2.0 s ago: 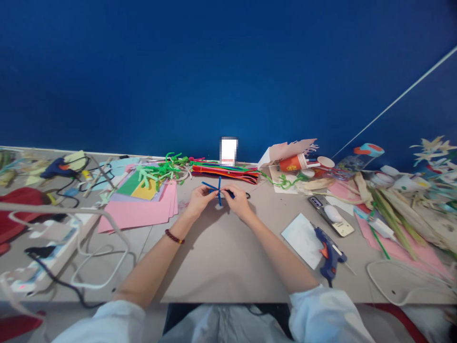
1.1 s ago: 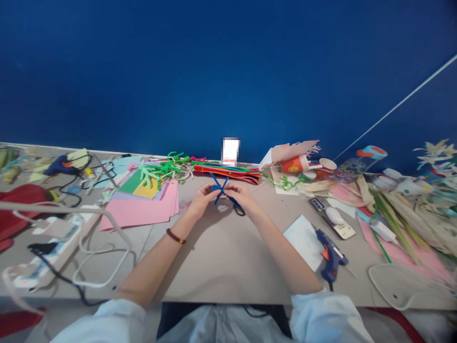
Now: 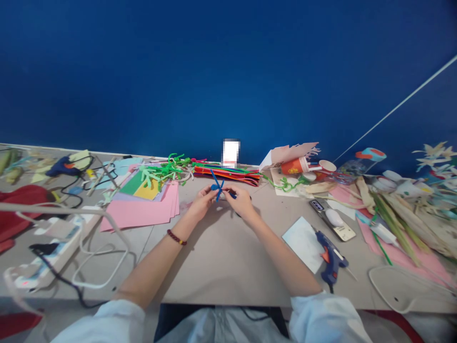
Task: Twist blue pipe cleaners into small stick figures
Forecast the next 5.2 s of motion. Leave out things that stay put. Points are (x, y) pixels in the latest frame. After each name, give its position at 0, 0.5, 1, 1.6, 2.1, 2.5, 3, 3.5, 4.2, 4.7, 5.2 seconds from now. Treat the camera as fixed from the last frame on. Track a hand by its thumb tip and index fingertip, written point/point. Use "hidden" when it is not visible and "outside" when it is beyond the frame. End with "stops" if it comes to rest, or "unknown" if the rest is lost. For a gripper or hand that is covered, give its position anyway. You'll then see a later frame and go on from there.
left hand: (219, 191)/(218, 188) (219, 191)/(209, 177) (216, 190)/(217, 189) (227, 198)/(225, 196) (218, 189)/(218, 192) (220, 190)/(219, 193) (222, 198)/(224, 198) (216, 190)/(216, 191) (223, 193)/(221, 196) stops

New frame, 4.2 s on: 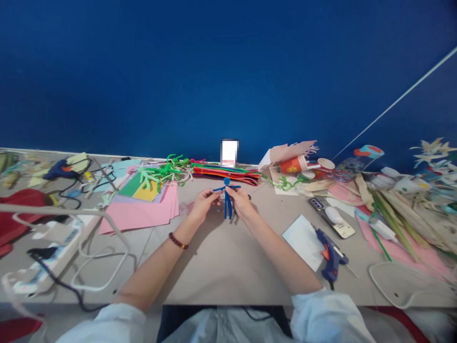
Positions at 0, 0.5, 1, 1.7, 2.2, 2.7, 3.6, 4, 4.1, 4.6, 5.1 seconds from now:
left hand: (222, 193)/(220, 196) (219, 195)/(221, 195) (219, 193)/(218, 194) (217, 193)/(218, 194) (216, 190)/(214, 193) (222, 199)/(224, 199) (224, 200)/(225, 200) (215, 193)/(217, 193) (212, 189)/(213, 190) (223, 194)/(224, 197) (220, 192)/(220, 198)

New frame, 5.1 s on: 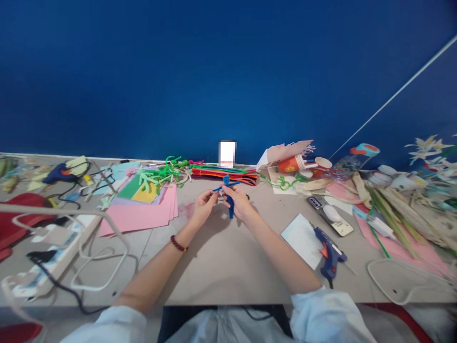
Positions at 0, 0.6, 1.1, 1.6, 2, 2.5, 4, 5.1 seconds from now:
right hand: (224, 187)/(224, 189) (222, 190)/(222, 191) (222, 188)/(222, 190) (224, 188)/(225, 192) (220, 191)/(220, 193) (224, 187)/(226, 188) (220, 193)/(222, 193) (219, 195)/(220, 198)

